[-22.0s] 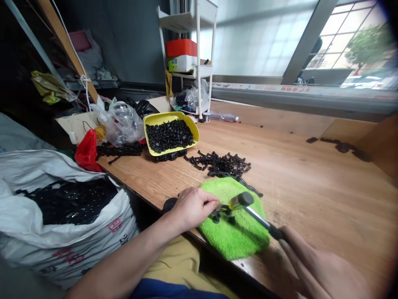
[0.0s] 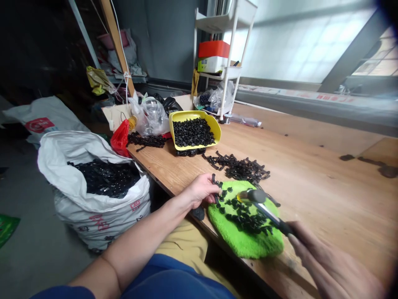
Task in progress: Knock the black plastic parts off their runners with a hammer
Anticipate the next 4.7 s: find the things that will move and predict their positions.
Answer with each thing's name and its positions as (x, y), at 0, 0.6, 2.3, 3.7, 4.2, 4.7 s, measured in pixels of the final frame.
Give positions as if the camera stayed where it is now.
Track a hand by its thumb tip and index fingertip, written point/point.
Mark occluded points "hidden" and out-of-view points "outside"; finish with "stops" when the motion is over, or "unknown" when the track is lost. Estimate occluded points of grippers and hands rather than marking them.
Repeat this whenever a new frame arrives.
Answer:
hammer with yellow tip and black grip: (278, 223) (253, 211) hidden hidden hidden (281, 225)
left hand: (223, 192)/(220, 185) (222, 191)/(220, 184) (225, 190)/(215, 184) (223, 183)/(221, 186) (231, 186)/(226, 191) (230, 188)/(226, 190)
right hand: (304, 251)/(290, 226) (268, 226)/(263, 221) unknown

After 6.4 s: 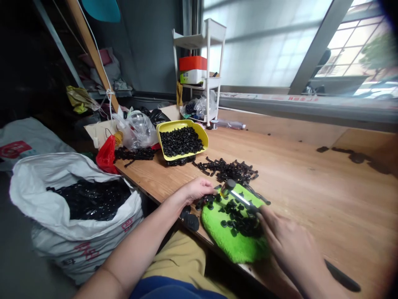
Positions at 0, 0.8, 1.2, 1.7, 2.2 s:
hammer with yellow tip and black grip: (250, 207) (276, 218) (275, 217) (264, 202) (259, 201)
black plastic runner with parts: (208, 198) (215, 198) stops
left hand: (223, 192)/(215, 195) (221, 193)/(224, 191) (221, 190)/(225, 189) stops
right hand: (261, 216)/(261, 219) (290, 234)/(283, 228) (287, 229)/(279, 223) (269, 211)/(265, 210) (265, 212)/(265, 212)

